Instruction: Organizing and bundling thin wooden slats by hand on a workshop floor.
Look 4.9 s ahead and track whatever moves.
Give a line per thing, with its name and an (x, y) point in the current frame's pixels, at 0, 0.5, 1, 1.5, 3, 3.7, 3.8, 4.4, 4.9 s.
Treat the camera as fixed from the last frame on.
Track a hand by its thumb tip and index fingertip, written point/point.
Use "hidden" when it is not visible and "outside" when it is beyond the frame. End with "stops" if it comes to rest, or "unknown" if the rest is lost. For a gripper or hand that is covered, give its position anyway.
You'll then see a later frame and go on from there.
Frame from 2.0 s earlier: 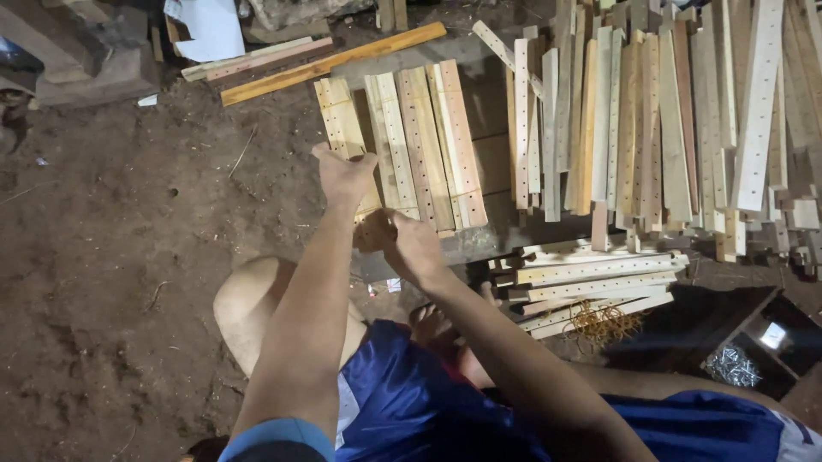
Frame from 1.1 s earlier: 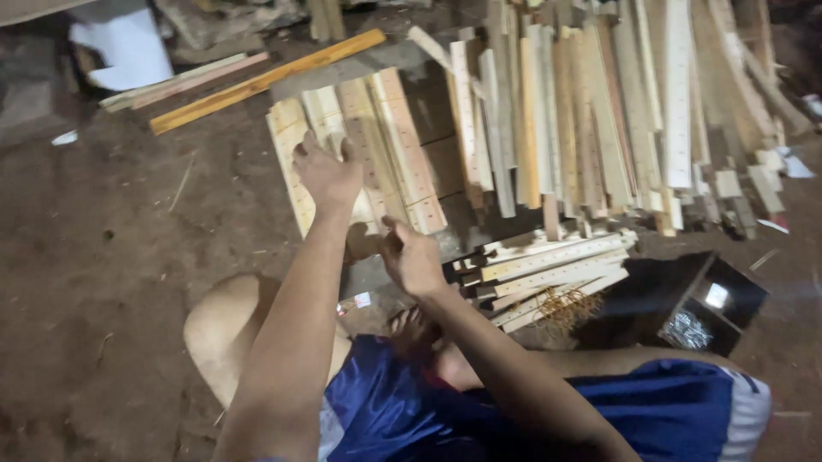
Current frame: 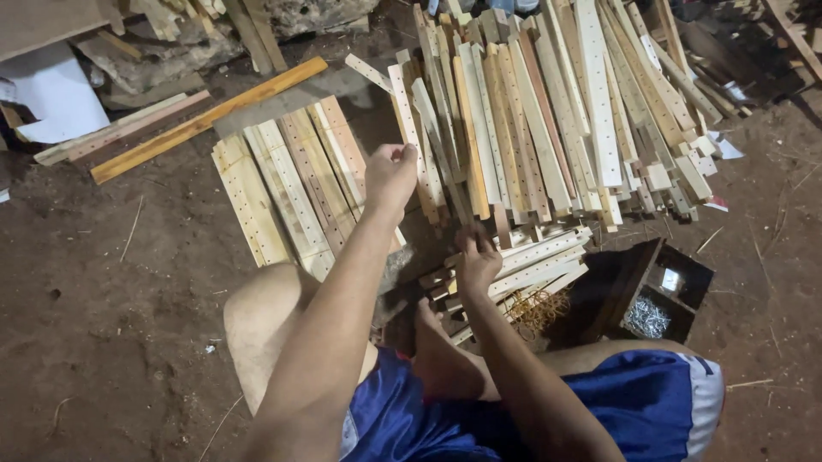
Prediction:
bundle of pale drilled wooden slats: (439, 151) (424, 157) (458, 154) (462, 162) (375, 149) (406, 169) (423, 175) (483, 196) (570, 249)
pinkish drilled wooden slat: (410, 132) (410, 132) (410, 132) (410, 132) (425, 146) (438, 178) (439, 181) (535, 198) (619, 282)
left hand: (415, 147)/(410, 152) (439, 150)/(436, 152) (460, 122)/(481, 141) (467, 134)/(475, 155) (363, 109)/(374, 132) (425, 166)/(405, 153) (444, 177)/(423, 164) (519, 192)/(499, 193) (611, 248)/(595, 233)
right hand: (468, 230)/(467, 227) (460, 240)/(446, 258) (591, 165)/(619, 154) (532, 221)/(523, 219) (443, 214)/(443, 228) (412, 281)/(414, 284) (415, 276)/(420, 280) (453, 264)/(456, 261) (562, 291)/(561, 297)

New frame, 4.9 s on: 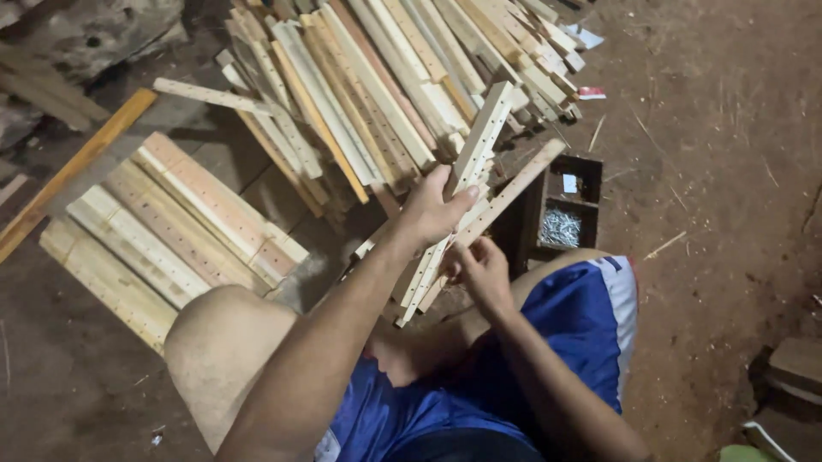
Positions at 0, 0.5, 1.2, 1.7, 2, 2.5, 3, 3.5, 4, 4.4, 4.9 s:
bundle of pale drilled wooden slats: (456, 203) (453, 197) (245, 184) (226, 195) (232, 188) (276, 177) (285, 183) (249, 181) (213, 196) (217, 197) (299, 185)
pinkish drilled wooden slat: (492, 218) (503, 198) (492, 215) stops
left hand: (472, 191)/(460, 181) (467, 182)/(457, 187) (233, 155)/(241, 167) (207, 163)/(222, 176) (190, 160)/(219, 164) (255, 151)/(257, 160) (289, 160)/(290, 166) (242, 153)/(246, 164) (208, 159)/(211, 176) (218, 165)/(215, 182) (321, 169)/(305, 170)
right hand: (454, 245)/(458, 250) (493, 234)/(505, 235) (326, 203)/(337, 197) (332, 160)/(332, 164) (341, 189)/(338, 193) (362, 251)/(345, 243) (334, 274)/(329, 241) (362, 198)/(324, 218) (294, 129)/(299, 145) (275, 196)/(278, 197) (363, 279)/(362, 243)

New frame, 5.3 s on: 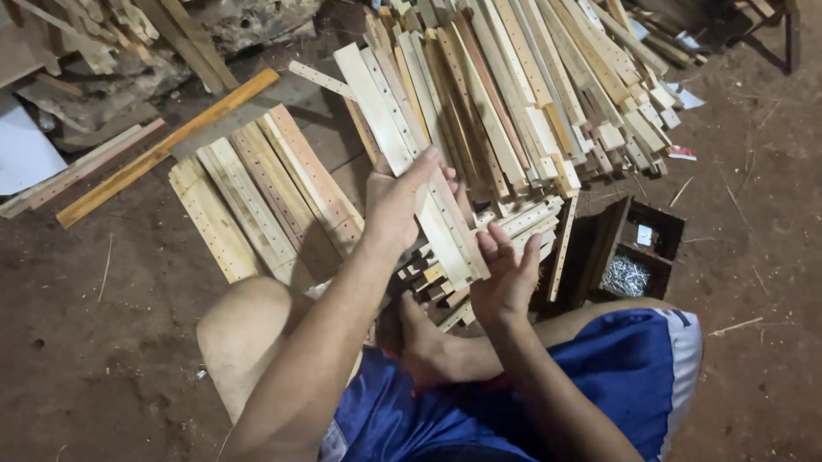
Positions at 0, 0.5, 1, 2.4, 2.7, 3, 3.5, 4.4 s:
bundle of pale drilled wooden slats: (411, 167) (431, 163) (420, 190) (463, 210) (458, 209) (472, 230) (484, 241) (503, 263)
orange rubber band: hidden hidden hidden hidden (523, 270) (531, 253) (535, 249) (561, 263)
left hand: (433, 150)/(417, 151) (454, 166)/(440, 170) (414, 130)/(406, 139) (494, 176)/(480, 185) (492, 179)/(476, 187) (517, 211)/(499, 202) (510, 251)/(498, 237) (524, 297)/(540, 242)
right hand: (544, 235)/(493, 223) (428, 273)/(448, 223) (559, 242)/(506, 218) (514, 280)/(524, 281) (513, 272)/(520, 276) (533, 255)/(539, 262) (543, 248)/(540, 256) (604, 192)/(601, 232)

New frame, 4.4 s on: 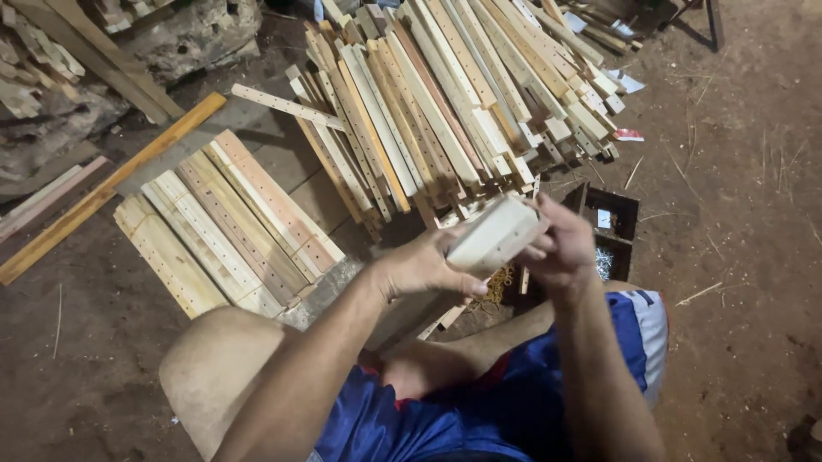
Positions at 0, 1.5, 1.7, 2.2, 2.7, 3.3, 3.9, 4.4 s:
bundle of pale drilled wooden slats: (460, 263) (438, 255) (422, 258) (409, 225) (372, 230) (379, 206) (441, 264) (432, 245)
orange rubber band: (514, 257) (480, 236) (480, 238) (405, 164) (333, 174) (318, 160) (360, 254) (389, 319)
left hand: (483, 294)/(494, 238) (487, 259)/(470, 233) (479, 257)/(471, 237) (432, 172)/(427, 187) (309, 126)/(328, 130) (272, 127)/(271, 129) (458, 234)/(449, 183) (472, 217)/(460, 223)
right hand: (544, 184)/(546, 222) (588, 133)/(519, 158) (518, 141)/(495, 157) (466, 203)/(461, 189) (418, 296)/(418, 303) (550, 235)/(479, 205) (477, 219)/(508, 256) (499, 252)/(508, 255)

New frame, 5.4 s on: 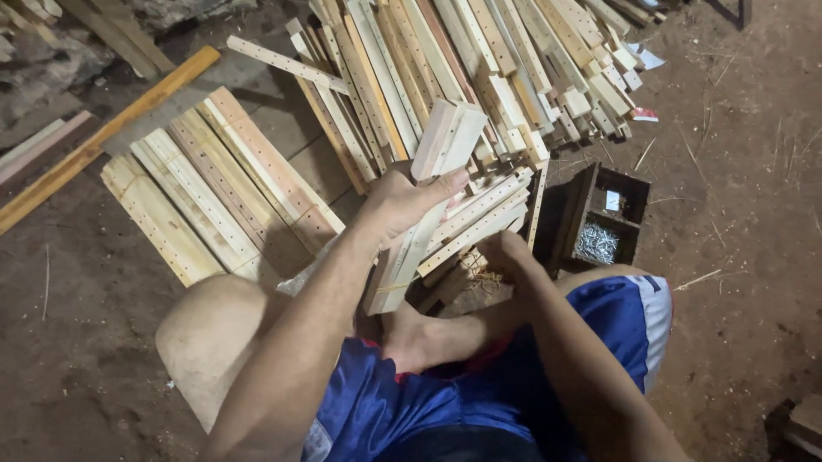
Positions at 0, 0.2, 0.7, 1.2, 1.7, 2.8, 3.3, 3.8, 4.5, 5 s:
bundle of pale drilled wooden slats: (424, 205) (431, 208) (454, 205) (447, 194) (446, 199) (457, 242) (456, 232) (431, 216) (432, 211) (394, 228)
orange rubber band: (390, 287) (395, 291) hidden hidden hidden (403, 313) (404, 307) (406, 301) (417, 309) (425, 314)
orange rubber band: hidden (491, 227) (486, 204) (487, 209) (509, 196) (507, 226) (487, 219) (546, 193) (444, 197) (405, 154)
left hand: (461, 180)/(444, 194) (467, 199)/(452, 192) (492, 207)/(481, 183) (478, 206)/(476, 187) (474, 201)/(472, 180) (512, 254)/(515, 219) (489, 231)/(489, 217) (483, 179)/(478, 183) (447, 221)/(436, 219) (381, 125)/(411, 151)
right hand: (483, 257)/(487, 257) (489, 224)/(490, 226) (493, 212)/(491, 205) (514, 193)/(509, 223) (551, 177)/(542, 216) (510, 190)/(511, 213) (496, 208)/(486, 220) (572, 167)/(542, 190) (431, 226)/(438, 219) (389, 283)/(402, 294)

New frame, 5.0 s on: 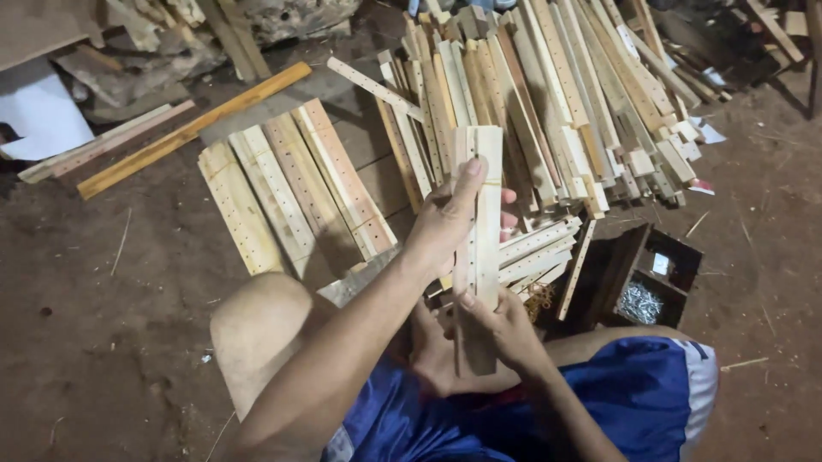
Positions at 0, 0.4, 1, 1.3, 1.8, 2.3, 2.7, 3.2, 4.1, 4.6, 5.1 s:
bundle of pale drilled wooden slats: (477, 246) (451, 233) (294, 196) (253, 210) (254, 199) (267, 199) stops
orange rubber band: (475, 336) (466, 320) hidden hidden hidden hidden hidden hidden hidden hidden hidden
orange rubber band: (487, 184) (449, 162) (282, 160) (234, 160) (233, 155) hidden hidden hidden hidden hidden hidden
light tan drilled wooden slat: hidden hidden hidden hidden hidden hidden hidden hidden (573, 117) (474, 156) (472, 163)
left hand: (475, 153)/(489, 181) (467, 175)/(460, 186) (256, 197)/(232, 199) (263, 203)/(244, 207) (264, 192)/(248, 201) (322, 157)/(313, 156) (395, 163)/(394, 161) (462, 147)/(461, 150) (513, 133)/(504, 140) (472, 122)/(493, 141) (468, 123)/(491, 146)
right hand: (445, 300)/(454, 313) (447, 278)/(454, 267) (315, 265)/(333, 247) (315, 237)/(311, 212) (279, 251)/(300, 214) (348, 201)/(367, 179) (383, 207)/(383, 189) (469, 191)/(469, 172) (600, 196)/(583, 210) (596, 169)/(605, 155) (617, 165)/(595, 177)

